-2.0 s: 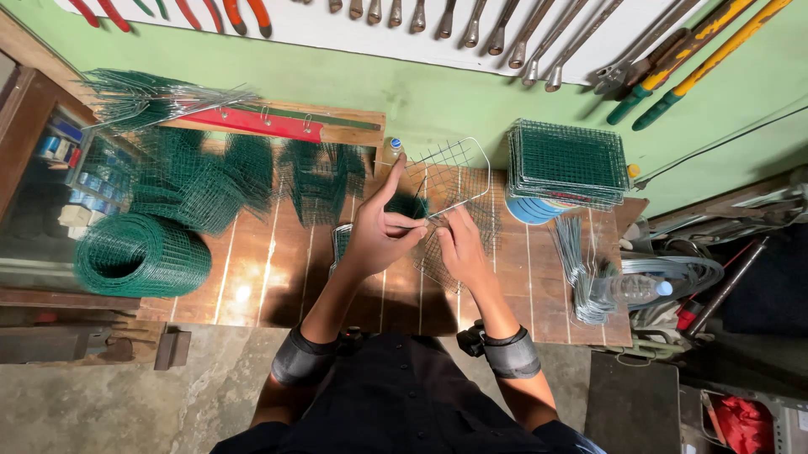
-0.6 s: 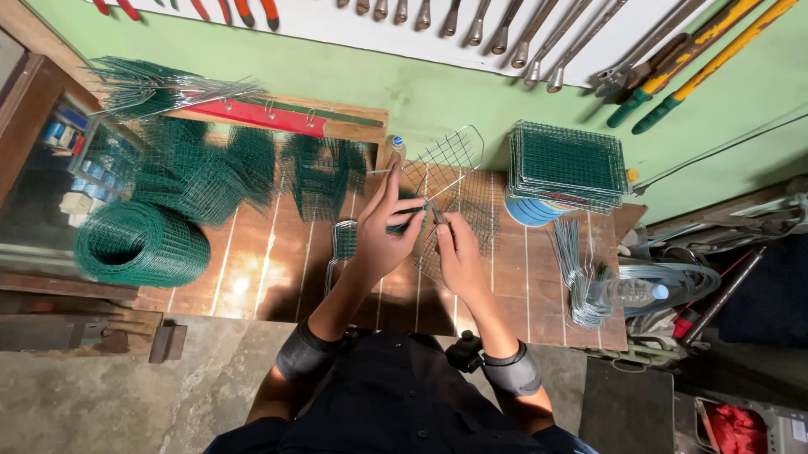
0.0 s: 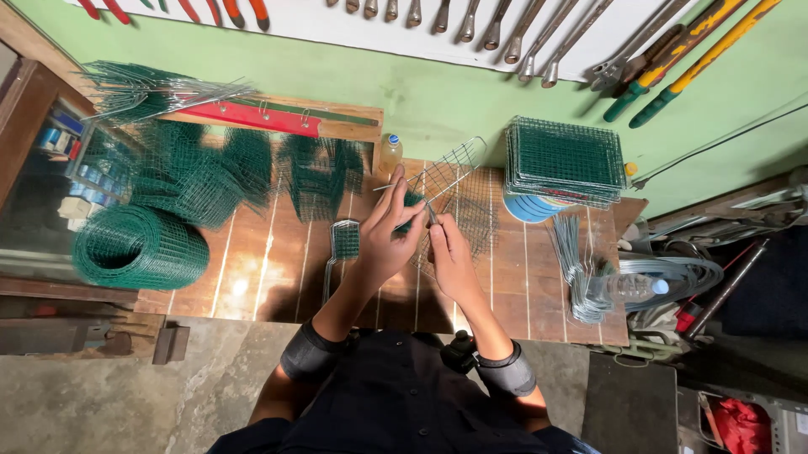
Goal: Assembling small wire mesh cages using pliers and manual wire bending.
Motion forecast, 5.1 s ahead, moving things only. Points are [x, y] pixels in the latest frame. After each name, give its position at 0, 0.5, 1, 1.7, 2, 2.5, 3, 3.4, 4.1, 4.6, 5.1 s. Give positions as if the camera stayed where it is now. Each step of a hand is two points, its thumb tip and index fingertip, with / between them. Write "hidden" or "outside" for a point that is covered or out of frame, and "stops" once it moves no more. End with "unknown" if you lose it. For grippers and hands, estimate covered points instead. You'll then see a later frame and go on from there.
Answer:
bent wire frame with mesh panel: [444, 174] [446, 175] [446, 172] [447, 175] [450, 176] [449, 175] [424, 162] [415, 167] [427, 199] [469, 197] [470, 193]
red-handled pliers: [433, 219] [434, 221] [434, 223] [438, 226] [439, 227] [439, 226] [446, 239] [447, 255] [452, 264] stops
left hand: [421, 210]/[403, 178] [421, 211]/[401, 172] [418, 215]/[395, 161] [423, 220]/[394, 156] [427, 223]/[395, 157] [422, 226]/[396, 155] [406, 213]/[373, 149] [402, 211]/[370, 154] [420, 213]/[400, 172] [436, 211]/[425, 193] [453, 218]/[458, 195]
right hand: [434, 227]/[431, 235] [436, 229]/[429, 235] [436, 230]/[431, 238] [438, 231]/[434, 229] [439, 231]/[435, 234] [436, 230]/[435, 228] [435, 247]/[442, 228] [443, 260]/[451, 247] [452, 206]/[454, 201] [511, 203]/[514, 179] [490, 207]/[504, 184]

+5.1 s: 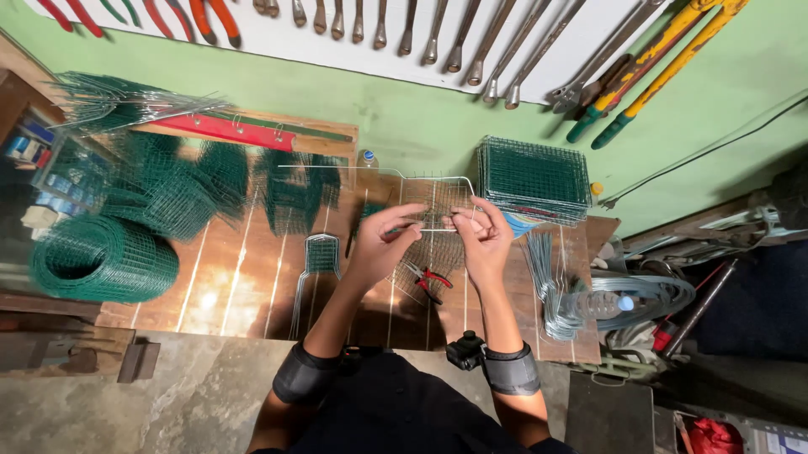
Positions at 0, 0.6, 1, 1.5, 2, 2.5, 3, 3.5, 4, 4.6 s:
bent wire frame with mesh panel: [436, 204] [434, 201] [430, 203] [423, 205] [423, 208] [422, 208] [410, 201] [395, 198] [401, 200] [408, 208]
red-handled pliers: [427, 279] [427, 279] [427, 279] [427, 279] [427, 279] [427, 279] [427, 279] [422, 276] [437, 256] [430, 248]
left hand: [417, 230]/[422, 207] [423, 236]/[424, 202] [419, 238]/[420, 205] [412, 234]/[409, 210] [414, 241]/[415, 209] [417, 237]/[412, 218] [405, 231]/[405, 211] [390, 228]/[392, 214] [401, 227]/[400, 207] [412, 236]/[412, 213]
right hand: [457, 219]/[471, 195] [448, 227]/[469, 194] [444, 230]/[465, 199] [436, 234]/[454, 207] [438, 237]/[456, 210] [439, 237]/[453, 213] [450, 223]/[460, 202] [423, 287]/[422, 262] [435, 265]/[434, 252] [428, 254]/[428, 246]

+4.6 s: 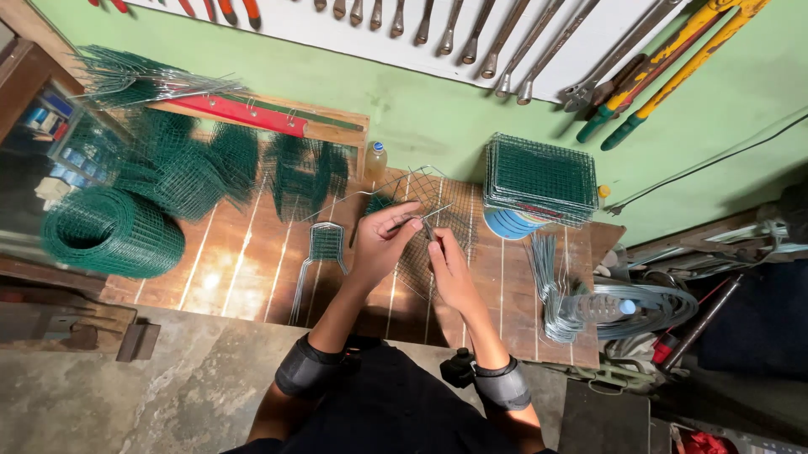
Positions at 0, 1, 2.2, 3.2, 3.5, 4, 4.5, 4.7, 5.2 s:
bent wire frame with mesh panel: [414, 197] [410, 194] [387, 184] [389, 183] [381, 174] [382, 172] [389, 194] [388, 185] [379, 174]
red-handled pliers: [433, 237] [420, 234] [407, 215] [405, 209] [397, 211] [390, 212] [404, 203] [398, 205] [390, 216]
left hand: [416, 225]/[418, 202] [408, 224]/[411, 203] [381, 211]/[392, 191] [380, 211]/[393, 191] [380, 204]/[385, 181] [370, 201]/[376, 177] [373, 210]/[388, 192] [372, 211]/[385, 187] [372, 204]/[377, 182]
right hand: [431, 244]/[432, 237] [422, 242]/[414, 243] [404, 221]/[409, 208] [403, 221]/[407, 208] [395, 216]/[398, 207] [393, 217]/[395, 202] [399, 221]/[405, 205] [396, 222]/[401, 211] [390, 220]/[398, 224]

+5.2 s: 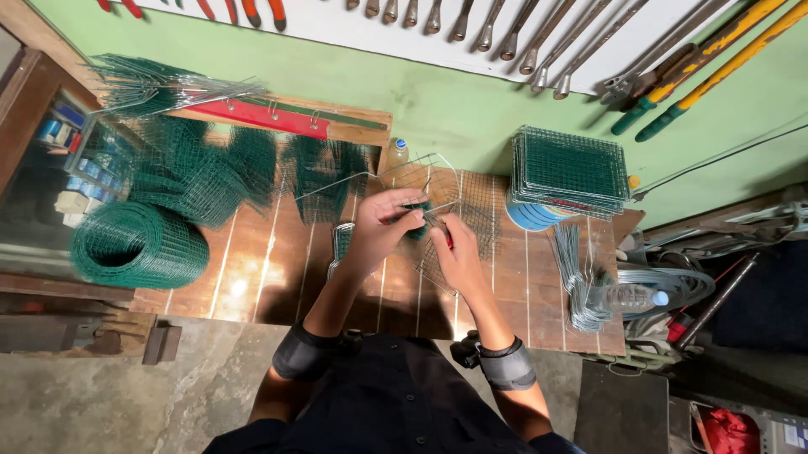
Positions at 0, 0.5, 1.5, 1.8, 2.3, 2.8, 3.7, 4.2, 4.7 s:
bent wire frame with mesh panel: [424, 185] [440, 196] [404, 166] [397, 171] [433, 183] [450, 187] [449, 198] [444, 199] [453, 204]
red-handled pliers: [443, 232] [463, 228] [459, 231] [445, 235] [468, 222] [481, 222] [485, 231] [482, 237] [482, 241]
left hand: [418, 216]/[420, 192] [432, 226]/[431, 205] [396, 189]/[388, 181] [403, 193]/[379, 179] [436, 211]/[435, 184] [452, 213]/[452, 184] [457, 226]/[450, 194] [452, 226]/[446, 193] [457, 231]/[457, 199]
right hand: [435, 231]/[441, 234] [440, 220]/[442, 217] [448, 223]/[466, 202] [428, 228]/[427, 222] [466, 204]/[460, 208] [469, 205]/[466, 217] [469, 222]/[466, 229] [458, 230]/[460, 228] [462, 229]/[463, 229]

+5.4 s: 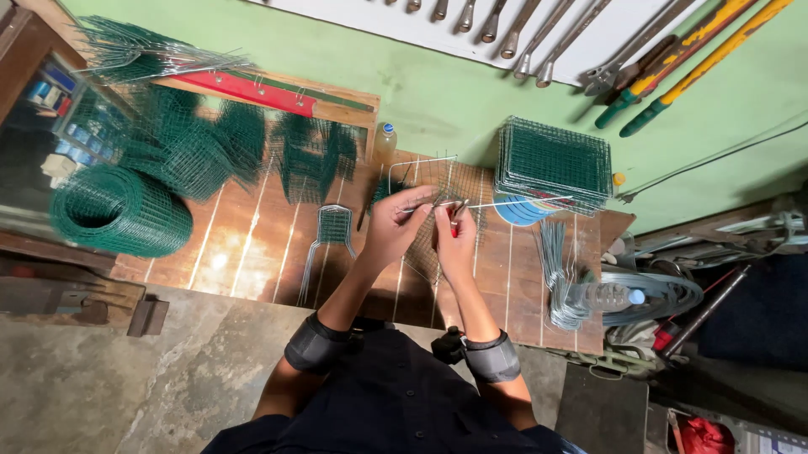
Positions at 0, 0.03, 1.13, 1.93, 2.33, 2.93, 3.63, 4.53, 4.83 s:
bent wire frame with mesh panel: [422, 183] [419, 181] [415, 178] [417, 180] [428, 189] [417, 184] [433, 194] [441, 197] [415, 190]
red-handled pliers: [454, 223] [454, 224] [432, 220] [434, 223] [458, 211] [447, 220] [459, 217] [453, 229] [454, 240]
right hand: [443, 210]/[441, 214] [444, 211]/[441, 215] [437, 217]/[431, 231] [437, 216]/[432, 232] [444, 220]/[448, 210] [439, 219]/[441, 217] [447, 225]/[451, 213] [443, 233]/[449, 235] [435, 229]/[451, 226]

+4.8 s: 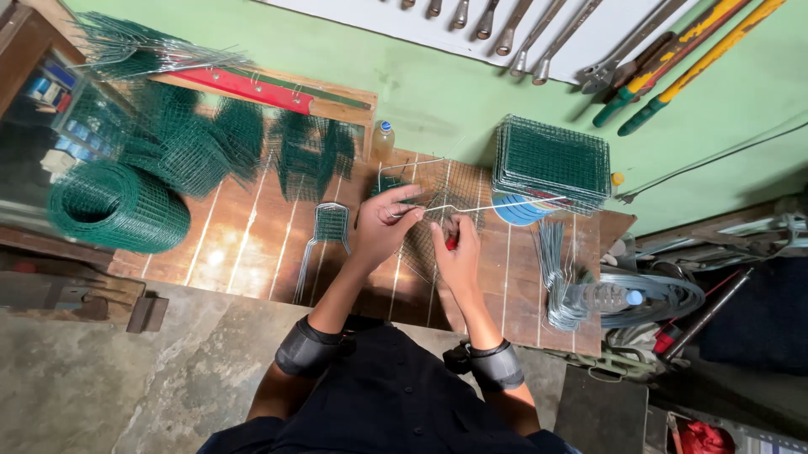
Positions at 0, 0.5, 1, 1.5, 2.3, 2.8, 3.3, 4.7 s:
bent wire frame with mesh panel: [412, 187] [388, 176] [368, 167] [380, 167] stops
red-handled pliers: [451, 237] [442, 245] [443, 259] [441, 257] [434, 252] stops
left hand: [419, 213]/[418, 187] [401, 212]/[391, 172] [384, 206]/[372, 163] [377, 201]/[375, 169] [371, 185]/[371, 171] [370, 184]/[372, 172] [376, 195]/[379, 166] [370, 187]/[373, 169]
right hand: [432, 226]/[448, 223] [432, 256]/[440, 231] [407, 254]/[420, 228] [409, 186]/[403, 178] [403, 187]/[401, 176] stops

